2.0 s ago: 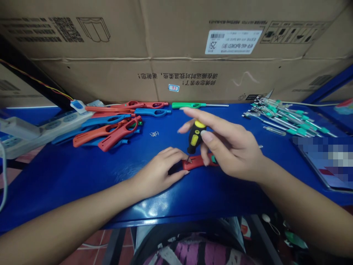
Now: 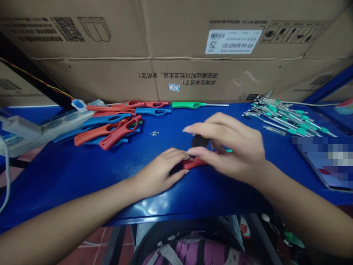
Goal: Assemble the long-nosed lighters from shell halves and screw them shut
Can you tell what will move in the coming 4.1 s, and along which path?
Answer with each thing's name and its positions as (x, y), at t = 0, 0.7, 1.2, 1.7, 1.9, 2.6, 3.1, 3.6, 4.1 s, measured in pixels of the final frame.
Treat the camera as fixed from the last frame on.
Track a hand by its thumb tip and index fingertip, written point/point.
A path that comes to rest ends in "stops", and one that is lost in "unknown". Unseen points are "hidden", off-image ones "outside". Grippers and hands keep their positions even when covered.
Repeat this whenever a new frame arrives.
right hand: (194, 149)/(184, 132) (195, 150)/(185, 131) (206, 140)/(183, 125) (195, 150)/(188, 133) (203, 143)/(180, 124) (203, 145)/(183, 122) (194, 150)/(185, 133) (200, 143)/(183, 123) (207, 140)/(183, 127)

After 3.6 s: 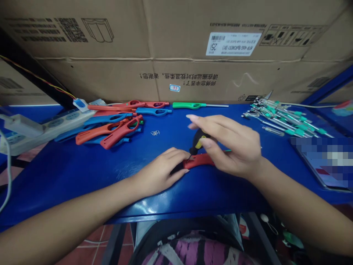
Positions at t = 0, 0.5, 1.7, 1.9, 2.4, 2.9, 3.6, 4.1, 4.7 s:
black and yellow screwdriver: (198, 142) (198, 141) (197, 148) (195, 147) (194, 154) (251, 104) (245, 116) (248, 114) hidden
assembled red long-nosed lighter: (201, 160) (201, 159) (196, 162) (198, 161) (203, 159) (200, 151) (197, 110) stops
left hand: (189, 171)/(194, 163) (189, 170)/(194, 163) (191, 170)/(191, 165) (190, 171)/(193, 164) (190, 170)/(192, 165) (181, 161)/(187, 148) (180, 116)/(184, 115) (179, 113)/(181, 113) (188, 112)/(189, 107)
right hand: (201, 142)/(185, 123) (208, 139)/(185, 126) (194, 152)/(183, 135) (194, 154)/(180, 139) (180, 167)/(178, 144) (238, 108)/(240, 105) (247, 129)/(241, 121) (250, 128)/(246, 119) (252, 128)/(247, 119)

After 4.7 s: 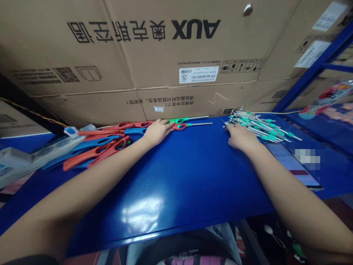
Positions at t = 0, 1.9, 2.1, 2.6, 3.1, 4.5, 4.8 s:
red lighter shell half: (140, 124) hidden (147, 119) (175, 154) (180, 166) (178, 160) (178, 160)
red lighter shell half: hidden hidden hidden (181, 158) (180, 169) (184, 180) (182, 176)
right hand: (231, 138)/(227, 130) (210, 133)/(208, 127) (210, 133)/(207, 127) (189, 161)/(183, 154) (195, 175)/(197, 173) (226, 125)/(222, 119) (249, 131)/(248, 126)

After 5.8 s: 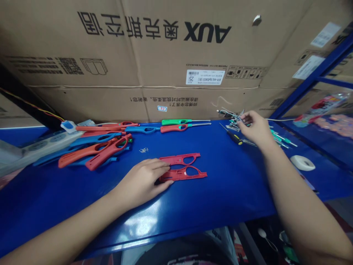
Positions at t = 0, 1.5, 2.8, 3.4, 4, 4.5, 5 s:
metal nozzle tube with wires: (236, 118) (194, 164) (200, 170) stops
left hand: (172, 181)/(172, 171) (173, 173)/(182, 166) (175, 170)/(182, 165) (175, 169)/(179, 167) (174, 168)/(179, 167) (174, 170)/(179, 169) (171, 181)/(177, 171)
right hand: (238, 122)/(240, 120) (202, 166)/(193, 166) (206, 170)/(204, 173) (204, 166)/(207, 172) (203, 167)/(205, 170) stops

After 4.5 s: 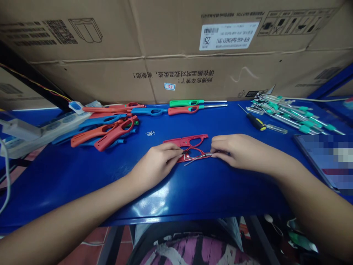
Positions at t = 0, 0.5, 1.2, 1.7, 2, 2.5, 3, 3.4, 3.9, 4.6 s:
left hand: (181, 155)/(186, 154) (177, 166)/(184, 156) (181, 167)/(190, 156) (181, 169)/(188, 157) (179, 169)/(188, 157) (176, 169)/(194, 160) (178, 167)/(191, 161) stops
right hand: (214, 154)/(216, 158) (214, 155)/(215, 158) (195, 156)/(197, 158) (199, 167)/(195, 162) (199, 164)/(200, 165) (199, 167)/(198, 164) (201, 166)/(199, 163) (202, 166)/(199, 165) (202, 166)/(198, 163) (202, 167)/(195, 165)

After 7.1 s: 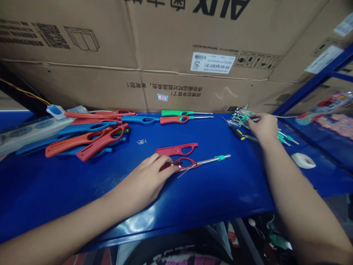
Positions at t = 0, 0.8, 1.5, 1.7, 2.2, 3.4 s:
small green plastic trigger: (251, 116) (235, 114) (206, 139) (206, 140) (205, 140) hidden
right hand: (247, 120)/(248, 120) (228, 119)/(236, 112) (206, 144)/(202, 137) (205, 143)/(203, 141) (207, 135)/(205, 137) (207, 133)/(205, 134)

